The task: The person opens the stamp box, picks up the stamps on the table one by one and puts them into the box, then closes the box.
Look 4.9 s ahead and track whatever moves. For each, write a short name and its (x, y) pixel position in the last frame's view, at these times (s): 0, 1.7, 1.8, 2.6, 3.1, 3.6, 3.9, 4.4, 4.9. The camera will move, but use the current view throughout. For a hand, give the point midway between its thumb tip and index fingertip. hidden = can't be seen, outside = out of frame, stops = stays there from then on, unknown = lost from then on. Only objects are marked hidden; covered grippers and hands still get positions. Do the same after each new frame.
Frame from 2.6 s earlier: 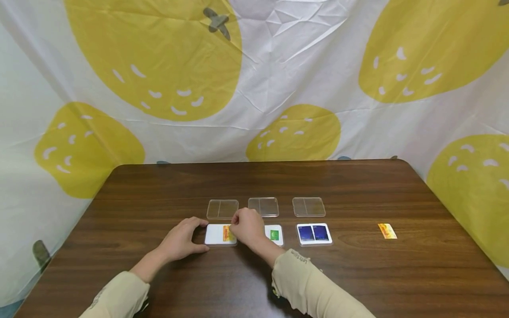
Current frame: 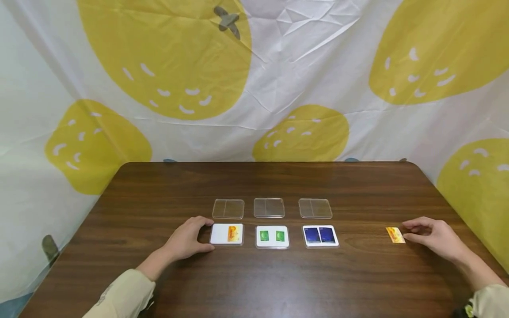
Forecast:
orange and yellow stamp: (395, 235) (396, 233) (396, 233) (396, 234) (381, 227) (346, 217) (319, 209) (282, 213) hidden
right hand: (396, 225) (392, 227) (393, 227) (397, 225) (382, 217) (348, 207) (324, 201) (287, 203) unknown

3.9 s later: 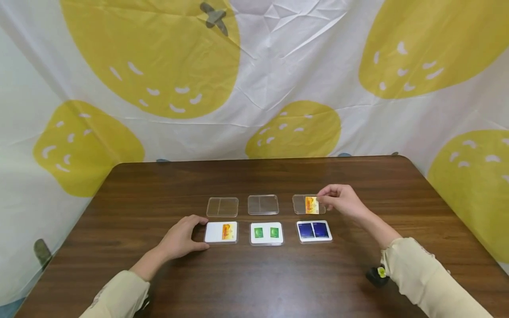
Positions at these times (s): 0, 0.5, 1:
orange and yellow stamp: (312, 205) (274, 210) hidden
right hand: (317, 197) (281, 200) unknown

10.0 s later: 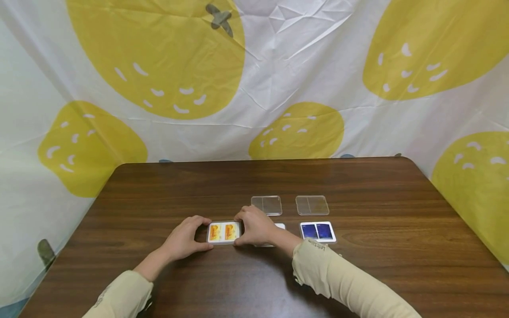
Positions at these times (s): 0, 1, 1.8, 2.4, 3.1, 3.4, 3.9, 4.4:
left hand: (218, 230) (217, 230) (218, 230) (237, 225) (260, 231) stops
right hand: (239, 229) (239, 229) (262, 208) (283, 202) (279, 203) (279, 203) (278, 204) (281, 206)

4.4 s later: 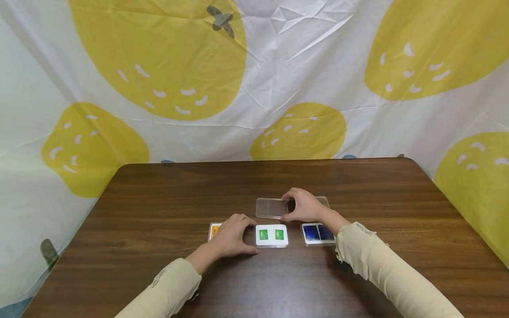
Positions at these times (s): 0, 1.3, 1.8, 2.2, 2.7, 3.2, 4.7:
clear plastic lid: (272, 208) (272, 235) (271, 235) (271, 235) (272, 235) (271, 235) (261, 232)
left hand: (260, 233) (259, 233) (260, 231) (261, 231) (261, 232) (261, 232) (306, 233)
right hand: (283, 207) (284, 230) (283, 231) (283, 232) (283, 232) (283, 232) (321, 202)

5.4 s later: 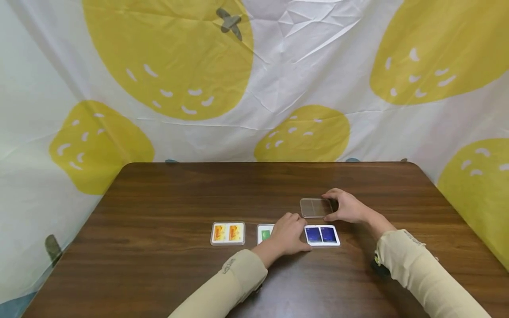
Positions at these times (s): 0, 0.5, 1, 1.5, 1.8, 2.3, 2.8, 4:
clear plastic lid: (317, 208) (316, 210) (323, 213) (326, 229) (325, 235) (322, 237) (322, 237) hidden
right hand: (322, 205) (322, 208) (327, 212) (331, 226) (331, 231) stops

